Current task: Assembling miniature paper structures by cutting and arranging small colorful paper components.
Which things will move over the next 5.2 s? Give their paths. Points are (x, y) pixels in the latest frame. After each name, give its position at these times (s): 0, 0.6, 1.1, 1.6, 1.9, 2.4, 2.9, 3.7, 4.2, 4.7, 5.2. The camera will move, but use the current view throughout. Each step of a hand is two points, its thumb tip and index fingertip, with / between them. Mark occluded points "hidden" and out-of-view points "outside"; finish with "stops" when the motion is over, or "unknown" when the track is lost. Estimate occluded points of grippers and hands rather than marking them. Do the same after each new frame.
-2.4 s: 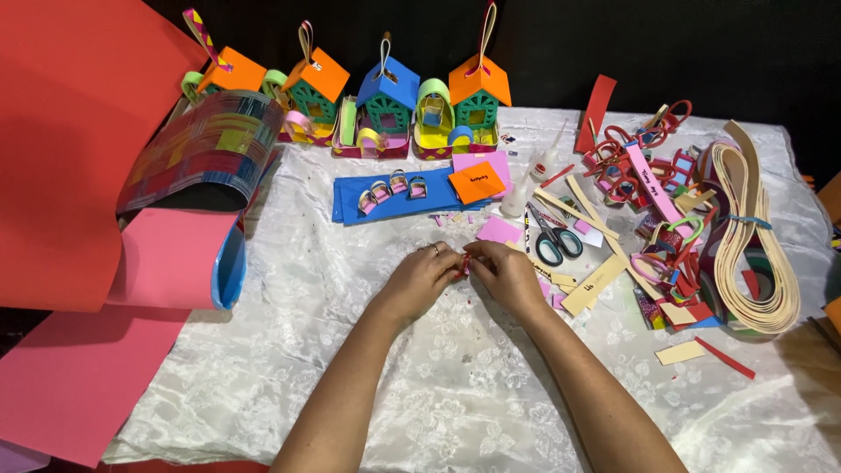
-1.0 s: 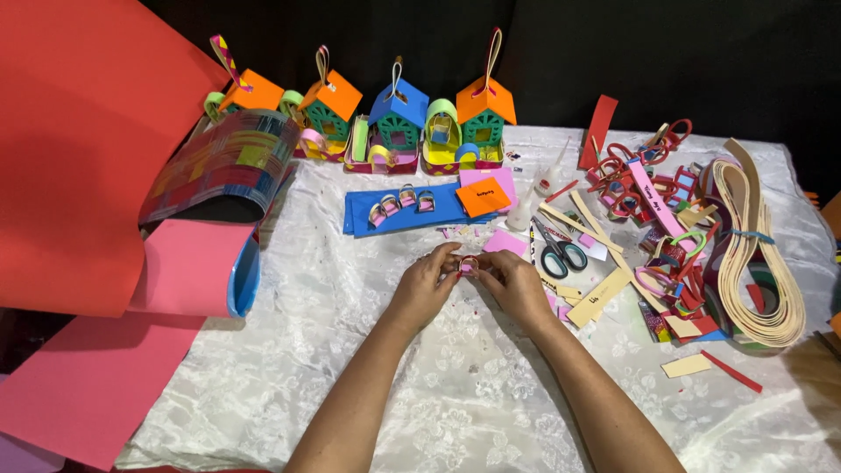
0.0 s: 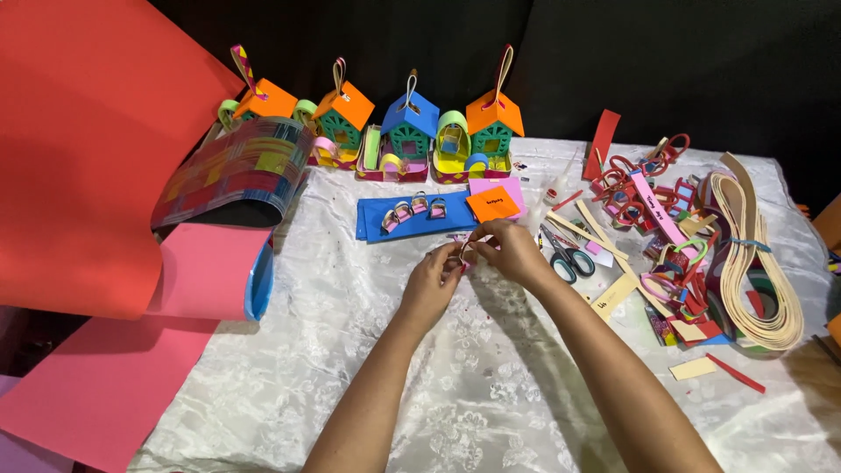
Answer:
miniature pink paper basket: (468, 256) (466, 211) (461, 201) stops
miniature pink paper basket: (438, 209) (438, 209) (438, 209) (442, 212) (454, 241) (449, 218) (449, 215) (439, 212) (445, 240) (452, 248) (440, 219)
left hand: (461, 271)/(460, 245) (442, 256)/(453, 247) (448, 260)/(455, 250) (414, 247)/(416, 233) stops
right hand: (478, 247)/(473, 241) (471, 211)/(471, 204) (469, 201)/(471, 182) (450, 217)/(446, 214) (469, 248)/(462, 251) (456, 210)/(448, 205) (467, 221)/(463, 214) (450, 228)/(446, 218) (467, 227)/(462, 212) (454, 239)/(443, 232) (441, 218)/(443, 207)

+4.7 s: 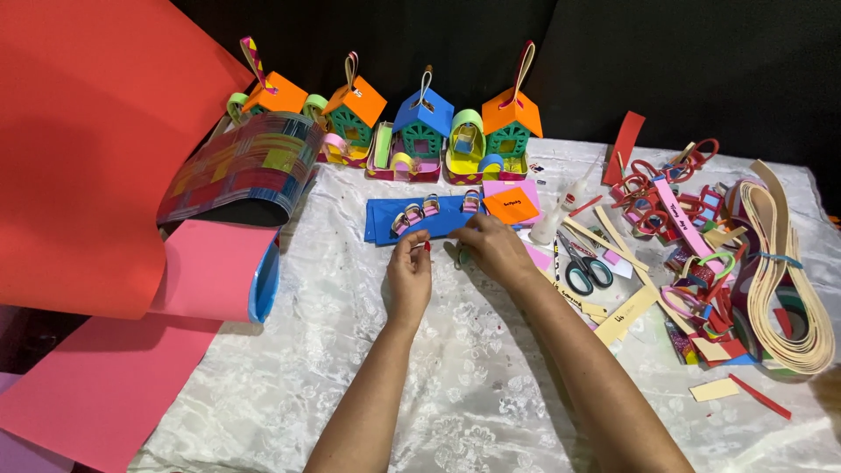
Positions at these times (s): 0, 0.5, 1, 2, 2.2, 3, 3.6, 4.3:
miniature pink paper basket: (461, 252) (449, 222) (455, 218) (452, 212) stops
right hand: (464, 243)/(452, 236) (451, 221)/(453, 209) (460, 235)/(460, 225) (481, 232)/(473, 217) (473, 230)/(460, 217) (467, 230)/(458, 219) (480, 228)/(471, 212) (483, 230)/(474, 217)

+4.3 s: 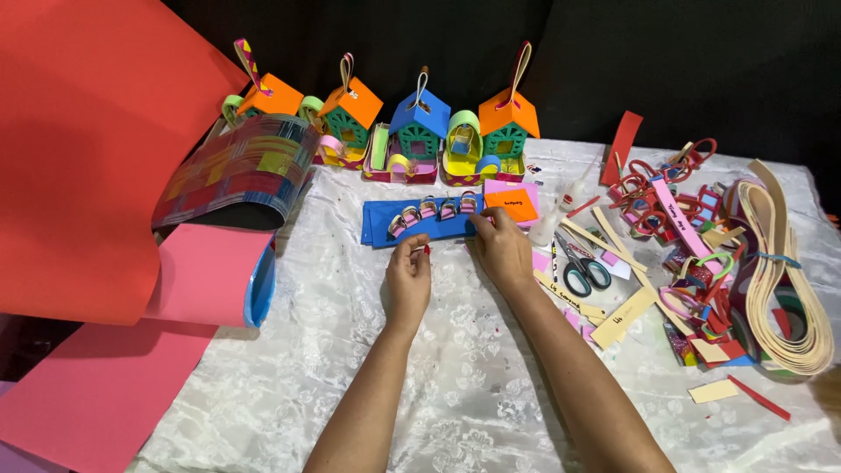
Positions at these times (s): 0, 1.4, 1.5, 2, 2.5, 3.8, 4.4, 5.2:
pink paper square: (540, 260) (540, 260) (540, 260) (523, 263) (527, 301) (531, 278) stops
narrow beige labelled strip: (570, 297) (551, 282) (550, 282) hidden hidden hidden hidden (581, 315)
left hand: (422, 255)/(425, 239) (448, 271)/(453, 260) (454, 276)/(461, 262) (474, 281)/(479, 271) stops
right hand: (480, 231)/(471, 219) (560, 293)/(558, 285) (565, 290)/(562, 281) (533, 281)/(533, 264) (541, 307)/(536, 296) (560, 278)/(553, 266) (589, 281)/(598, 264) (583, 290)/(588, 270)

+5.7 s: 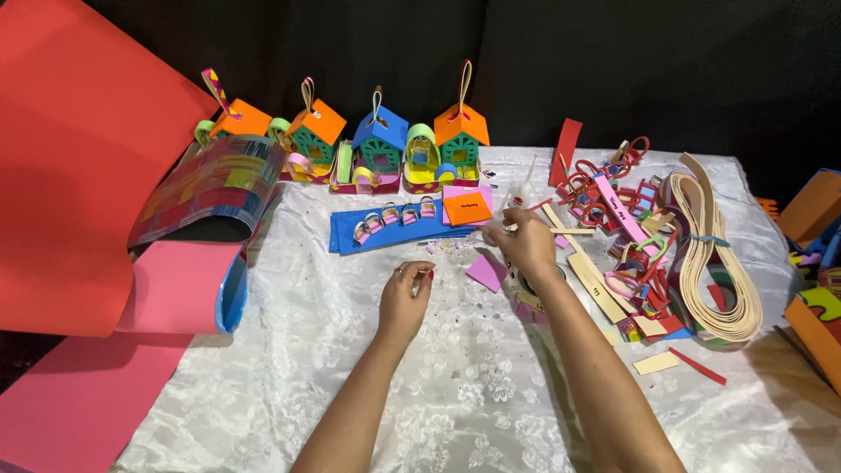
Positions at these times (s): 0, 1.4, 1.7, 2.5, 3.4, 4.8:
pink paper square: (488, 272) (488, 272) (488, 272) (488, 272) (488, 272) (454, 278)
translucent glue bottle: (495, 230) (514, 206) stops
right hand: (486, 233)/(501, 216) (510, 214)/(520, 206) (513, 216)/(525, 205) (516, 214)/(523, 206) (510, 229)/(514, 221) (528, 311)/(528, 289)

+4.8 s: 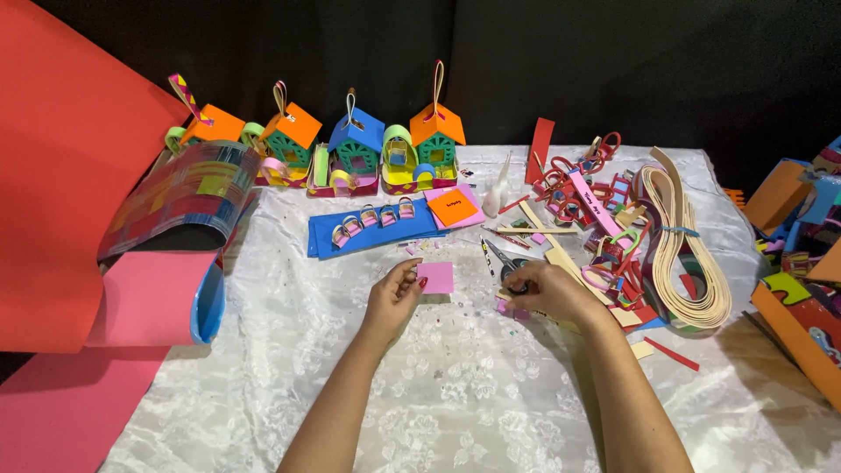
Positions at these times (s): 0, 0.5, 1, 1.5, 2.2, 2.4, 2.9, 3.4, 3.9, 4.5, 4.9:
pink paper square: (435, 277) (433, 275) (433, 276) (435, 277) (436, 281) (433, 277) (436, 278) (435, 277) (429, 266) stops
dark-handled scissors: (510, 267) (510, 267) (510, 267) (510, 267) (495, 269) (485, 265) (467, 268) (464, 268) (461, 275) (447, 300) (446, 301)
small pink paper scraps: (514, 309) (518, 312) (509, 284) (545, 243) stops
left hand: (419, 286)/(420, 263) (418, 283)/(417, 261) (418, 283)/(418, 261) (420, 284)/(419, 262) (420, 291)/(428, 282) (414, 290)/(426, 281) (435, 295)/(414, 269) (427, 291)/(421, 261) (430, 289)/(412, 255) (423, 280)/(414, 267) (426, 282)/(419, 269)
right hand: (508, 307)/(507, 285) (524, 321)/(518, 303) (507, 291)/(509, 271) (543, 256)/(551, 240) (512, 291)/(510, 263) (495, 289)/(488, 257) (444, 290)/(457, 264) (448, 288)/(458, 263) (443, 291)/(453, 267) (442, 325)/(443, 304) (440, 323)/(441, 305)

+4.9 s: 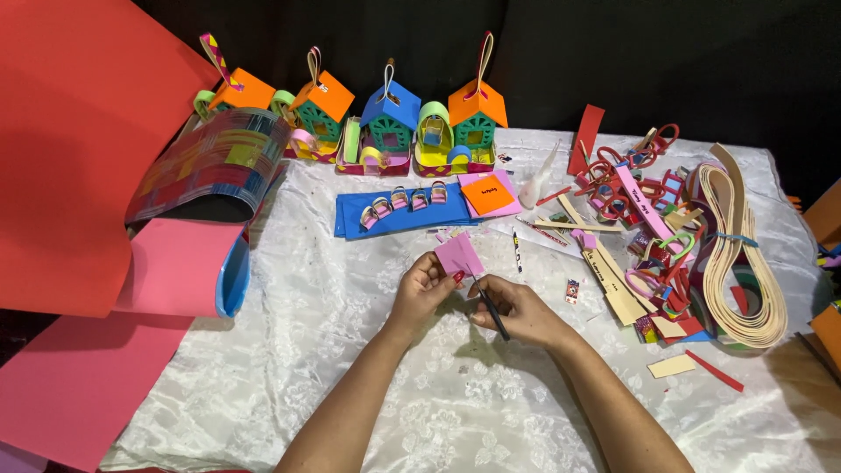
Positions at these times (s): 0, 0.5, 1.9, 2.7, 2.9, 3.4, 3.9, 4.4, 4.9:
pink paper square: (459, 256) (460, 257) (461, 254) (462, 253) (464, 252) (483, 241) (484, 247) (489, 253) (491, 258)
dark-handled scissors: (488, 302) (489, 302) (489, 303) (489, 299) (489, 298) (503, 284) stops
left hand: (460, 275)/(453, 260) (462, 274)/(454, 259) (463, 273)/(456, 259) (460, 265)/(457, 252) (461, 266)/(457, 251) (481, 251)/(479, 233) (482, 260)/(481, 238) (486, 265)/(484, 244) (489, 272)/(491, 245)
right hand: (470, 318)/(471, 299) (471, 320)/(472, 301) (470, 317)/(475, 304) (469, 315)/(473, 299) (468, 316)/(470, 298) (481, 297)/(485, 280) (477, 297)/(483, 284) (480, 294)/(487, 284) (477, 296)/(489, 287)

